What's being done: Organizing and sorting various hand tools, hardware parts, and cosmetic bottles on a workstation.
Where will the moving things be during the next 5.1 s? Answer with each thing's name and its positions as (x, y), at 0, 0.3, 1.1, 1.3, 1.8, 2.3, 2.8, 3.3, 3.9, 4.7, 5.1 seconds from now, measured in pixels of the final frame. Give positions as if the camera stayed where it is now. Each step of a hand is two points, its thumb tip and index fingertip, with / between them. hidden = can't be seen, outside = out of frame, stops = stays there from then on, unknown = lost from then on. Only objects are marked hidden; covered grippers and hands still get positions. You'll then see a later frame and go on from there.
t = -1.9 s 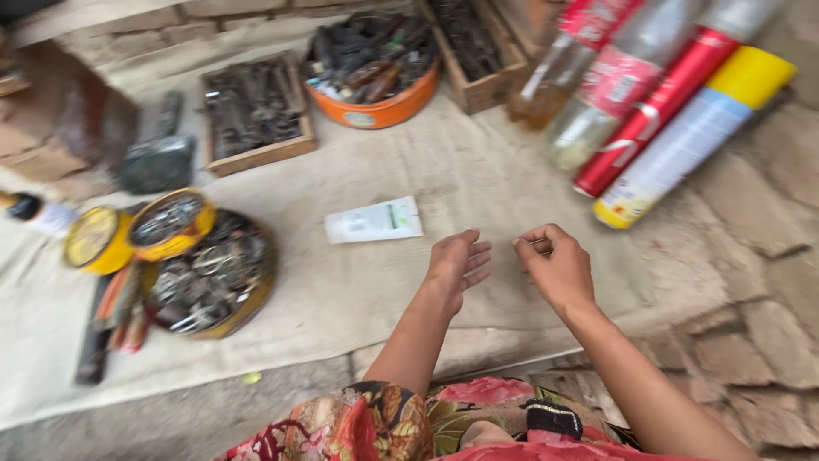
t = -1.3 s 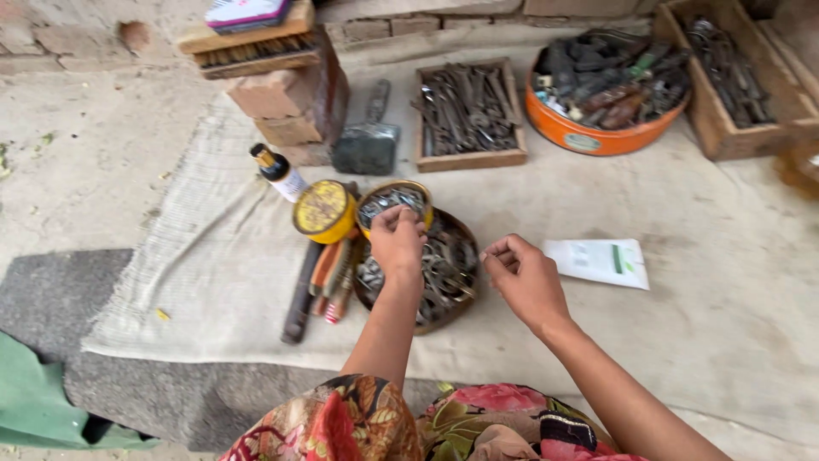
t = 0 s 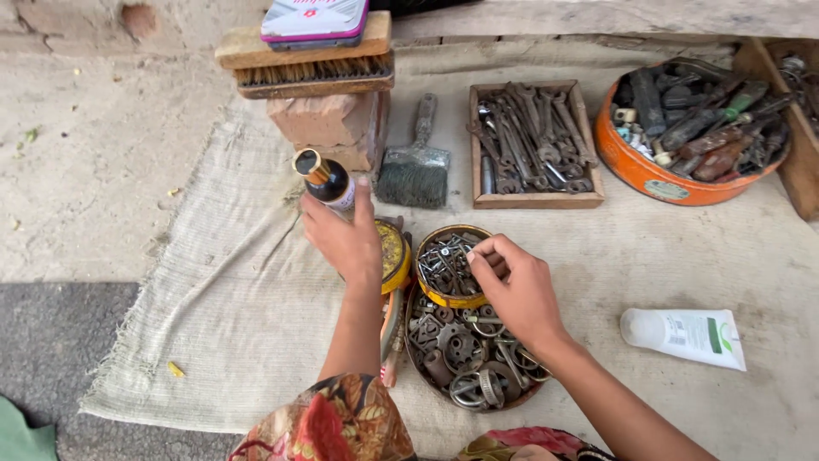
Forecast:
dark shampoo bottle with gold cap: (333, 190) (425, 216) outside outside outside outside outside outside outside outside outside
left hand: (369, 184)/(313, 187) (428, 192)/(400, 195) outside outside outside outside outside outside outside outside outside
right hand: (472, 256)/(476, 262) (532, 300)/(538, 287) outside outside outside outside outside outside outside outside outside

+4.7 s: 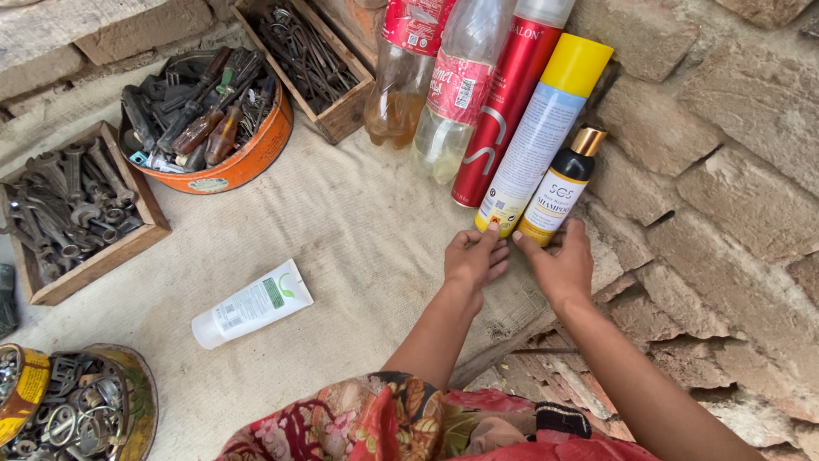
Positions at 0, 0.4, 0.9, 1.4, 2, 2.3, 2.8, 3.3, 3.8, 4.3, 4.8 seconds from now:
left hand: (493, 225)/(491, 236) (486, 230)/(484, 242) (481, 230)/(485, 234) (494, 224)/(487, 233) (492, 227)/(492, 237) (491, 226)/(491, 237) (490, 227)/(490, 237) (491, 228)/(490, 238) (443, 235)/(465, 255) (306, 293)/(322, 305) (317, 278)/(333, 284)
right hand: (518, 237)/(552, 225) (516, 239)/(551, 227) (515, 239)/(549, 225) (515, 234)/(548, 224) (514, 232)/(546, 227) (516, 230)/(545, 228) (515, 229)/(545, 231) (513, 229)/(547, 230) (527, 221)/(553, 229) (407, 264)/(416, 264) (512, 230)/(544, 232)

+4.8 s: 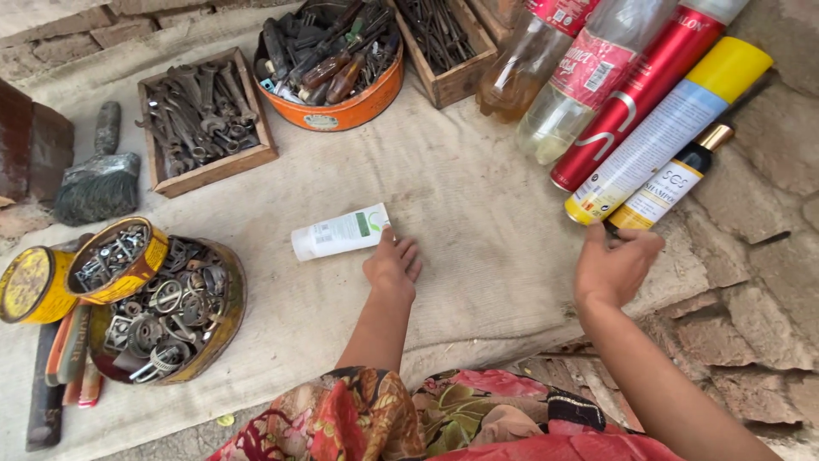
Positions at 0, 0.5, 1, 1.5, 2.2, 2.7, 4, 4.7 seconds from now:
dark shampoo bottle with gold cap: (668, 184) (663, 181) (662, 183) (663, 219) (508, 143) (473, 76) (460, 62) (457, 70)
left hand: (386, 229)/(396, 241) (549, 234)/(547, 238) (579, 256)/(562, 236) (561, 266)/(547, 251) (459, 195)/(465, 189) (437, 120)/(447, 128) (428, 107)/(436, 124) (423, 118)/(425, 125)
right hand: (592, 225)/(626, 234) (605, 227)/(633, 229) (608, 224)/(630, 227) (594, 253)/(624, 254) (471, 192)/(495, 174) (445, 118)/(462, 107) (458, 118)/(452, 136) (453, 125)/(447, 143)

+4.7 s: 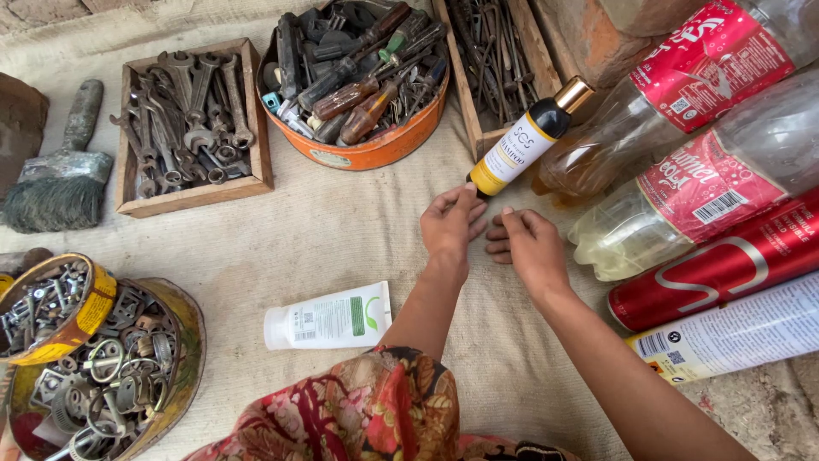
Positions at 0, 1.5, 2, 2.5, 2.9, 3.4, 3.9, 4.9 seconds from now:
dark shampoo bottle with gold cap: (525, 141) (525, 141) (525, 141) (525, 141) (525, 141) (525, 141) (525, 141) (533, 158)
pale blue spray can with yellow cap: (749, 328) (749, 328) (749, 328) (813, 312) (796, 305) outside (472, 224) (423, 119)
white tube with green label: (329, 320) (353, 320) (360, 323) (393, 311) (384, 315) stops
left hand: (470, 186)/(469, 189) (299, 267)/(301, 265) (326, 312)/(290, 320) (390, 336)/(340, 358) (459, 357)/(457, 358) (497, 391)/(473, 372) (516, 345)/(466, 290) (450, 207)/(412, 181)
right hand: (508, 208)/(494, 223) (370, 332)/(382, 283) (388, 344)/(402, 306) (647, 359)/(698, 383) (663, 361)/(702, 367) (671, 385)/(714, 377) (492, 362)/(489, 313) (471, 190)/(491, 191)

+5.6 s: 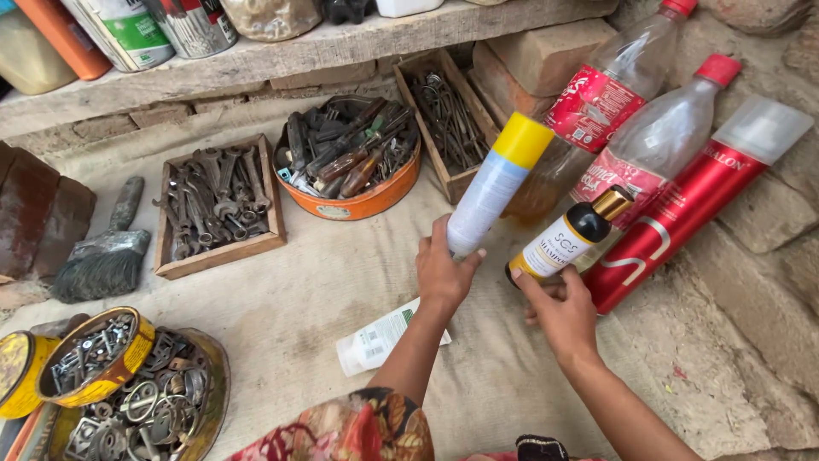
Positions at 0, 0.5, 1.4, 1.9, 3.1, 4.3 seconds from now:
dark shampoo bottle with gold cap: (566, 239) (530, 242) (514, 244) (517, 237) (503, 211) (502, 207)
pale blue spray can with yellow cap: (496, 187) (524, 157) (511, 154) (510, 150) (504, 155) (504, 155)
left hand: (482, 257)/(449, 215) (503, 223)/(478, 182) (487, 225)/(442, 202) (469, 223)/(442, 223) (452, 234)/(452, 242) (462, 238)/(460, 245)
right hand: (515, 274)/(534, 271) (495, 279)/(516, 270) (485, 282)/(510, 269) (484, 277)/(506, 271) (480, 246)/(499, 249) (486, 246)/(497, 248)

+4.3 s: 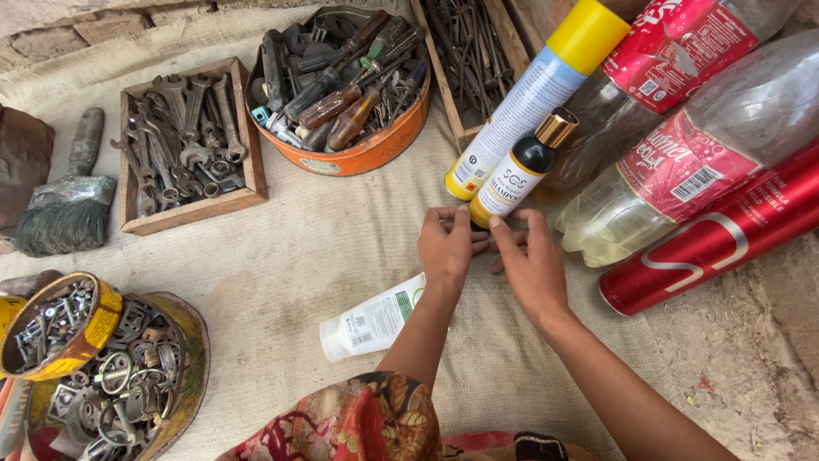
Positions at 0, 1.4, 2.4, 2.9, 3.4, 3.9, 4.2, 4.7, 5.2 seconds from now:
white tube with green label: (375, 320) (377, 314) (550, 219) (552, 214) (544, 207) (544, 210) (544, 222) (552, 235) (552, 235)
left hand: (464, 206)/(461, 213) (328, 244)/(330, 248) (521, 287)/(489, 231) (530, 282)/(507, 224) (523, 266)/(511, 223) (527, 271)/(515, 228) (529, 287)/(513, 239) (473, 367)/(450, 310) (442, 410)/(426, 356)
right hand: (494, 221)/(508, 220) (406, 323)/(396, 269) (515, 275)/(536, 259) (526, 266)/(547, 261) (512, 256)/(538, 254) (518, 261)/(541, 256) (527, 276)/(542, 271) (493, 345)/(505, 333) (489, 396)/(494, 369)

